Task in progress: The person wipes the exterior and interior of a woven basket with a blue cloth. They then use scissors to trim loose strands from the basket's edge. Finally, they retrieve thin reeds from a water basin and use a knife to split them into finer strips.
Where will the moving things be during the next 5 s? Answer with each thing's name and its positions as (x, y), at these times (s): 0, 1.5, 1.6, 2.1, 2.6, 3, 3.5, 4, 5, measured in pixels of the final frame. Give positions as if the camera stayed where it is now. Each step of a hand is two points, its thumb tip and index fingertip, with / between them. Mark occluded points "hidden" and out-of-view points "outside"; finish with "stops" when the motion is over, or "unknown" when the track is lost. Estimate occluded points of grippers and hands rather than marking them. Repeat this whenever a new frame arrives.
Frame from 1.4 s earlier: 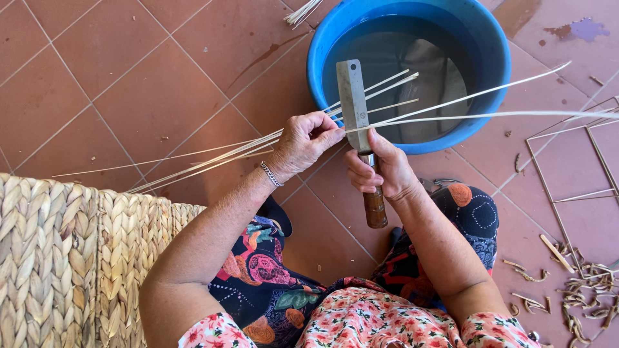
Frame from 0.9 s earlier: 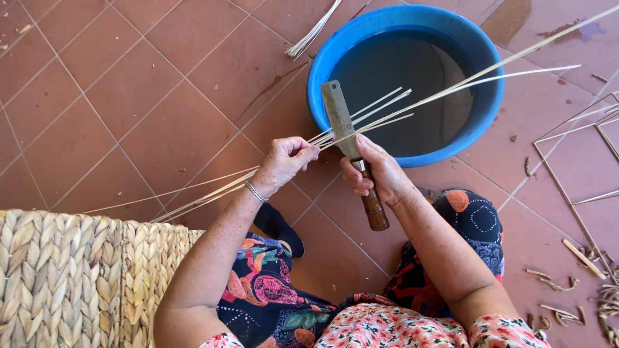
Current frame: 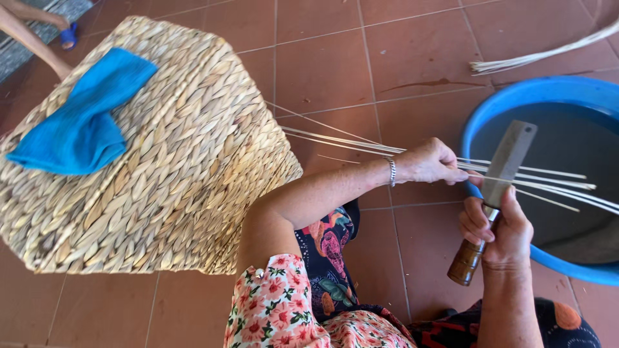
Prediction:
knife with wooden handle: (494, 198) (454, 205) (454, 206) (456, 208) (481, 211) (453, 202) (453, 201) (427, 202) (432, 232)
long pale reed: (522, 184) (506, 203) (507, 203) (511, 213) (523, 206) (512, 205) (508, 202) (516, 216) (536, 149)
left hand: (466, 177)/(451, 181) (449, 182)/(436, 183) (450, 183)/(437, 184) (445, 184)/(438, 185) (442, 179)/(435, 180) (449, 183)/(439, 184) (441, 178)/(432, 180) (479, 209)/(484, 200) (427, 114)/(424, 116)
right hand: (515, 186)/(472, 179) (476, 199)/(455, 194) (476, 200)/(454, 194) (480, 203)/(451, 189) (509, 205)/(469, 180) (475, 202)/(454, 188) (475, 197)/(449, 183) (438, 197)/(426, 204) (433, 218)/(425, 208)

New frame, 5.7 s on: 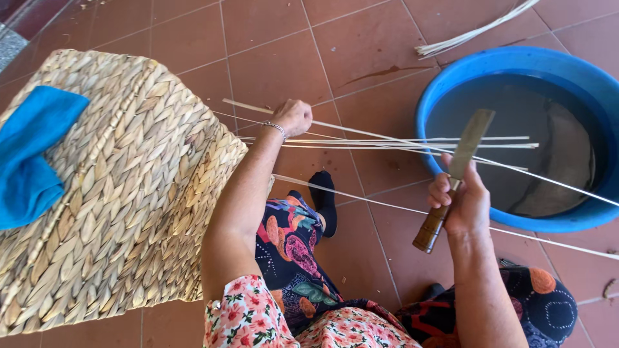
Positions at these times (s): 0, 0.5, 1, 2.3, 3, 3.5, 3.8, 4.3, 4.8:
knife with wooden handle: (455, 179) (509, 172) (464, 157) (435, 142) (464, 164) (458, 169) (517, 200) (447, 182) (446, 178)
long pale reed: (397, 140) (392, 129) (393, 134) (370, 128) (357, 129) (347, 135) (359, 125) (317, 132) (335, 108)
left hand: (305, 119)/(309, 123) (299, 87)/(285, 93) (394, 128)/(393, 108) (382, 129)/(383, 129) (386, 140)/(396, 123) (404, 129)/(396, 129) (364, 109)/(358, 108) (407, 138)/(407, 137) (421, 148)/(422, 150)
right hand: (476, 161)/(446, 159) (539, 167)/(503, 159) (490, 149)/(452, 134) (454, 135)/(432, 120) (489, 163)/(457, 143) (484, 167)/(450, 148) (548, 203)/(509, 176) (469, 177)/(441, 161) (469, 178)/(447, 150)

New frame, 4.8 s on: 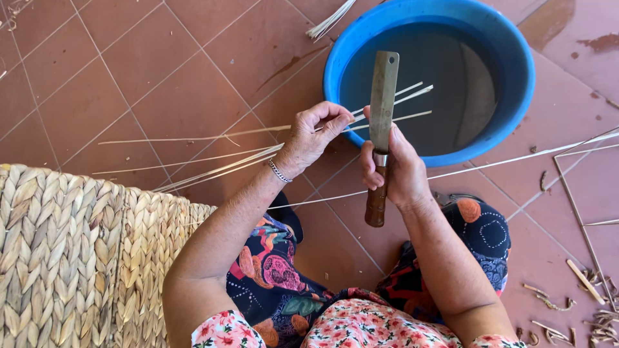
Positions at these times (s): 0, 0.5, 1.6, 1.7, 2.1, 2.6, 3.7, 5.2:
knife with wooden handle: (380, 137) (372, 146) (373, 148) (373, 149) (373, 150) (370, 154) (370, 150) (369, 144)
long pale reed: (247, 132) (246, 130) (245, 147) (244, 148) (243, 152) (242, 153) (245, 153) (244, 160)
left hand: (346, 120)/(349, 120) (349, 126)/(347, 127) (350, 130)/(348, 132) (351, 133)/(349, 135) (353, 135)/(350, 137) (349, 136)/(346, 139) (351, 137)/(348, 137) (347, 131)/(342, 137)
right hand: (397, 127)/(367, 110) (388, 139)/(357, 127) (390, 147)/(356, 131) (389, 147)/(355, 131) (389, 149)/(355, 133) (387, 151)/(353, 135) (388, 142)/(360, 138) (387, 128)/(352, 135)

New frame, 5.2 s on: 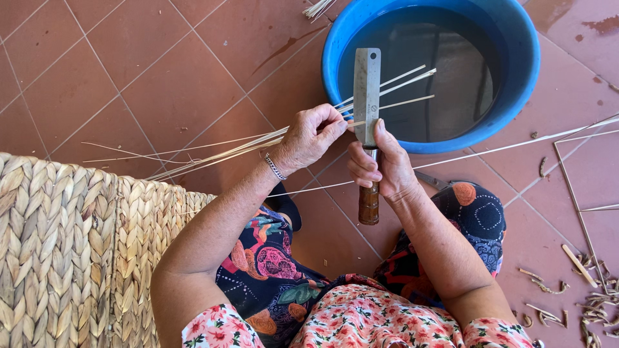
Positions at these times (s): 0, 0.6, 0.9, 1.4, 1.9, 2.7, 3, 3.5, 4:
knife with wooden handle: (367, 135) (377, 131) (364, 133) (367, 133) (371, 134) (394, 129) (374, 138) (382, 150) (377, 134)
long pale reed: (242, 148) (243, 149) (237, 145) (234, 143) (236, 156) (275, 144) (266, 140) (284, 144) (309, 128)
left hand: (345, 123)/(340, 128) (358, 119)/(346, 115) (365, 118)/(337, 128) (355, 120)/(355, 120) (323, 130)/(337, 131) (338, 126)/(337, 127) (349, 127)/(348, 126) (352, 144)/(348, 140) (346, 124)/(344, 123)
right hand: (386, 120)/(350, 126) (390, 113)/(365, 120) (380, 115)/(358, 124) (380, 120)/(365, 132) (384, 119)/(368, 129) (416, 117)/(386, 119) (388, 127)/(355, 121) (403, 145)/(367, 142) (389, 127)/(368, 135)

